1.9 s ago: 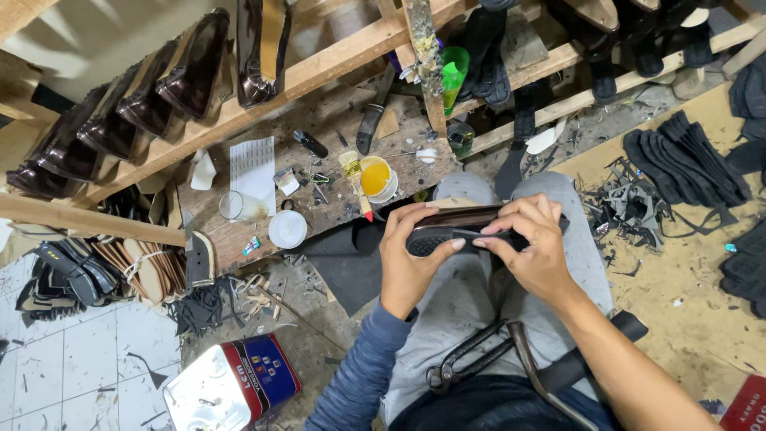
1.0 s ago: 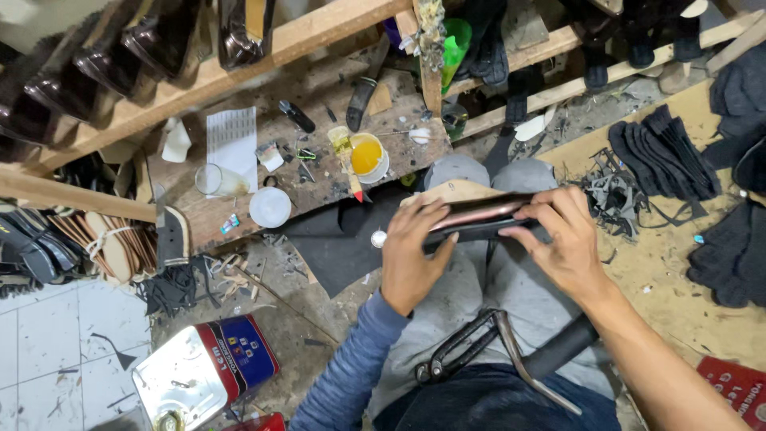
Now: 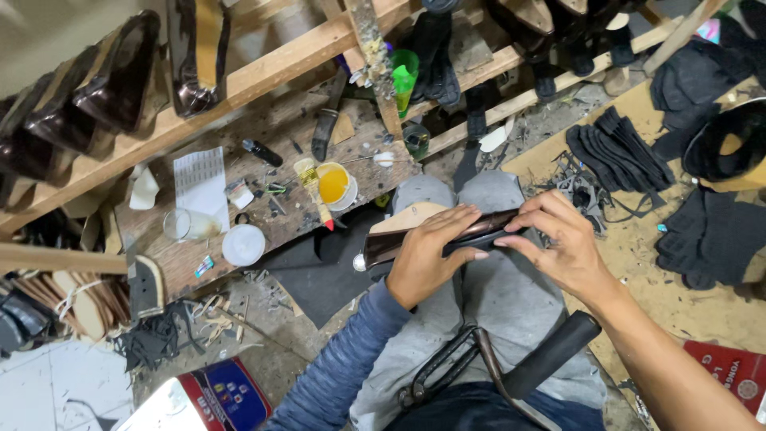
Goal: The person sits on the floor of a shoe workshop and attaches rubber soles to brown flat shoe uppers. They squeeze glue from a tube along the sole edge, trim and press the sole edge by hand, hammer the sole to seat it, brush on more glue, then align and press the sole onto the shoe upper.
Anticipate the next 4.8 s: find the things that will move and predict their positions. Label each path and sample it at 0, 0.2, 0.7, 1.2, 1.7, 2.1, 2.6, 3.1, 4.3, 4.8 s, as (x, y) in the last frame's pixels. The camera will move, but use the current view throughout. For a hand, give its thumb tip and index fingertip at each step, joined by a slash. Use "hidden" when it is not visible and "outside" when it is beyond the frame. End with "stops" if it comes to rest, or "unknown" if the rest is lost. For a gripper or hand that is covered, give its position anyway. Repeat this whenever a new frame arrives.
glossy brown flat shoe with black sole on a wooden last: (448, 235) (448, 235) (455, 234) (454, 236) (447, 237) (452, 227) (431, 235) (445, 243) (467, 247) (464, 250)
left hand: (481, 258)/(477, 214) (480, 256)/(476, 215) (482, 255)/(477, 215) (482, 261)/(478, 217) (477, 250)/(477, 220) (482, 230)/(479, 192) (421, 241)/(401, 200) (447, 269)/(437, 228) (458, 275)/(446, 240) (452, 268)/(441, 247)
right hand: (501, 247)/(512, 225) (505, 245)/(515, 223) (515, 250)/(505, 207) (508, 244)/(496, 215) (492, 244)/(486, 215) (502, 216)/(513, 170) (437, 257)/(448, 211) (453, 261)/(460, 248) (463, 268)/(477, 257) (457, 269)/(480, 238)

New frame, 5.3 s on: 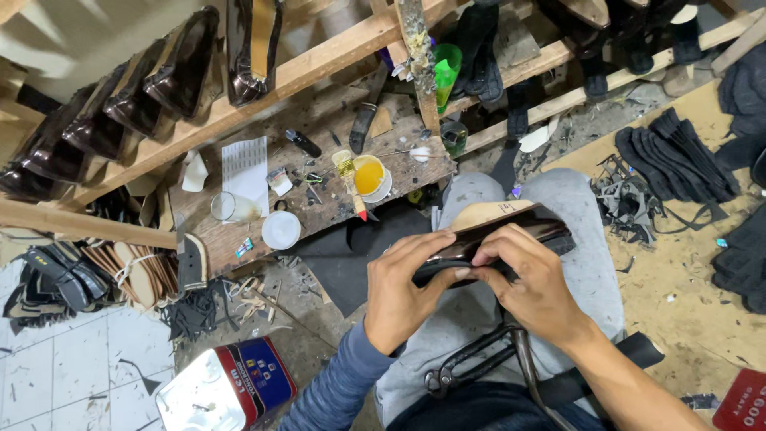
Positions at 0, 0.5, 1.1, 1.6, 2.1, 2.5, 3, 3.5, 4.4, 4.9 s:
glossy brown flat shoe with black sole on a wooden last: (488, 245) (488, 230) (498, 227) (492, 229) (488, 228) (490, 223) (492, 236) (488, 226) (495, 236) (497, 230)
left hand: (462, 273)/(451, 238) (453, 245)/(449, 221) (487, 259)/(484, 240) (520, 250)/(505, 236) (518, 241)/(502, 228) (512, 246)/(507, 218) (494, 252)/(486, 249) (494, 242)/(487, 238) (474, 254)/(467, 245) (470, 255)/(464, 227)
right hand: (474, 273)/(483, 257) (511, 264)/(528, 197) (555, 254)/(558, 227) (543, 248)/(552, 230) (538, 245)/(538, 207) (539, 232)/(540, 201) (520, 254)/(523, 238) (516, 238)/(533, 216) (499, 259)/(506, 242) (496, 247)/(504, 231)

